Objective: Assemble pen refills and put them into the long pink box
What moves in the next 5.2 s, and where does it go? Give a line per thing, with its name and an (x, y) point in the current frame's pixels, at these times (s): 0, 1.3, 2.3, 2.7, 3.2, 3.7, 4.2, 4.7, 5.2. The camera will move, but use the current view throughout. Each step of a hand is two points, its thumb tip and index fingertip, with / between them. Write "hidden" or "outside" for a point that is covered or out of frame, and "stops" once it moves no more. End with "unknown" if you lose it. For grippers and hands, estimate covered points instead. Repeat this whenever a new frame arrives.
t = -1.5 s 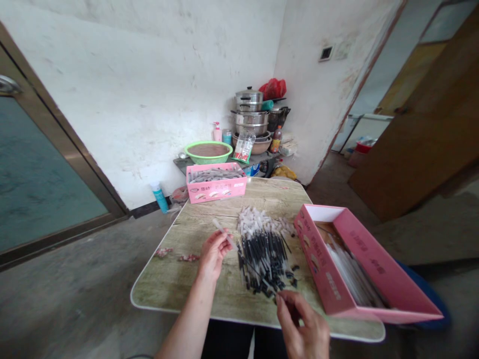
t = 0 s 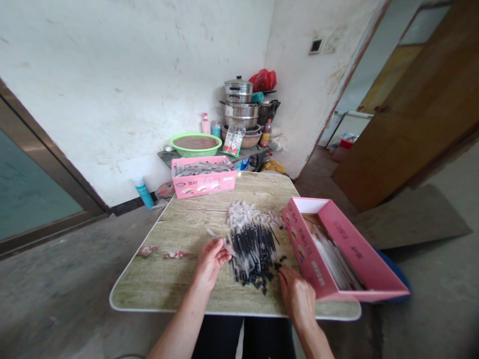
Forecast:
translucent pen barrel: (222, 242) (233, 245) stops
small black pen tip: hidden hidden (265, 267) (257, 263) (256, 261) (257, 262) (259, 263) (254, 261) (254, 262)
left hand: (225, 241)/(225, 241) (237, 244)/(238, 244) stops
right hand: (285, 274)/(280, 274) (257, 274)/(258, 273) (269, 268)/(267, 264) (260, 268)/(261, 263) (257, 265)/(258, 261) (262, 261)/(255, 272) (263, 261)/(256, 272) (258, 264)/(255, 266) (255, 265)/(254, 271)

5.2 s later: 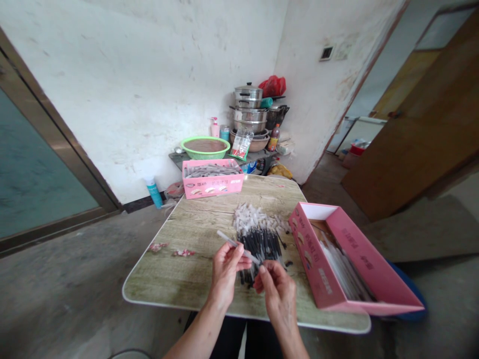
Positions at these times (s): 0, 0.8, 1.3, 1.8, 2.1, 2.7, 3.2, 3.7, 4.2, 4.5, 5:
translucent pen barrel: (238, 247) (239, 247) (210, 229) (185, 232) (186, 233) (185, 237) stops
small black pen tip: (260, 264) (261, 265) (218, 250) (204, 253) (195, 255) (177, 259) stops
left hand: (244, 247)/(243, 248) (243, 246)/(243, 247) (215, 231)/(214, 226) (187, 239)/(187, 236) (187, 239)/(185, 233) (208, 237)/(208, 224) (234, 250)/(239, 240) (238, 242)/(241, 235) (242, 234)/(243, 230) (236, 233)/(239, 229) (240, 238)/(242, 234)
right hand: (262, 268)/(260, 274) (264, 265)/(258, 275) (271, 266)/(266, 276) (283, 273)/(280, 286) (281, 272)/(280, 287) (271, 266)/(269, 267) (260, 252)/(261, 256) (265, 255)/(266, 261) (273, 262)/(273, 268) (273, 260)/(273, 267) (271, 258)/(270, 262)

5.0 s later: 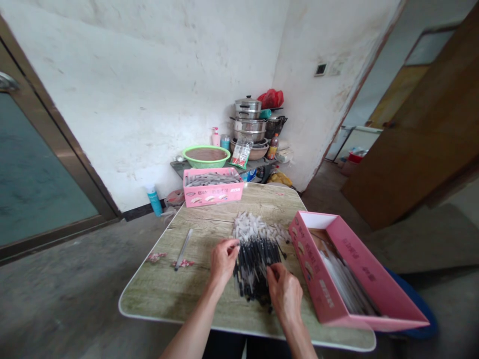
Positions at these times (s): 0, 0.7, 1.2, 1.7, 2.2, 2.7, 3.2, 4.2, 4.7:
black ink refill: (234, 250) (243, 258) (254, 274) (261, 283) (258, 282) (248, 263) (248, 255) (231, 246) (238, 249)
translucent pen barrel: hidden hidden (337, 252) (296, 242) (274, 253) (248, 257) (248, 251) (230, 244) (238, 247)
left hand: (239, 248)/(242, 244) (246, 248)/(247, 247) (257, 261)/(261, 259) (267, 283)/(271, 282) (264, 273)/(267, 264) (250, 254)/(253, 252) (248, 262)/(248, 260) (234, 251)/(237, 254) (240, 257)/(246, 259)
right hand: (271, 268)/(270, 273) (342, 270)/(342, 271) (334, 253)/(335, 257) (300, 241)/(300, 245) (278, 248)/(278, 257) (249, 279)/(254, 297) (249, 268)/(258, 283) (247, 230)/(246, 230) (249, 228)/(249, 233)

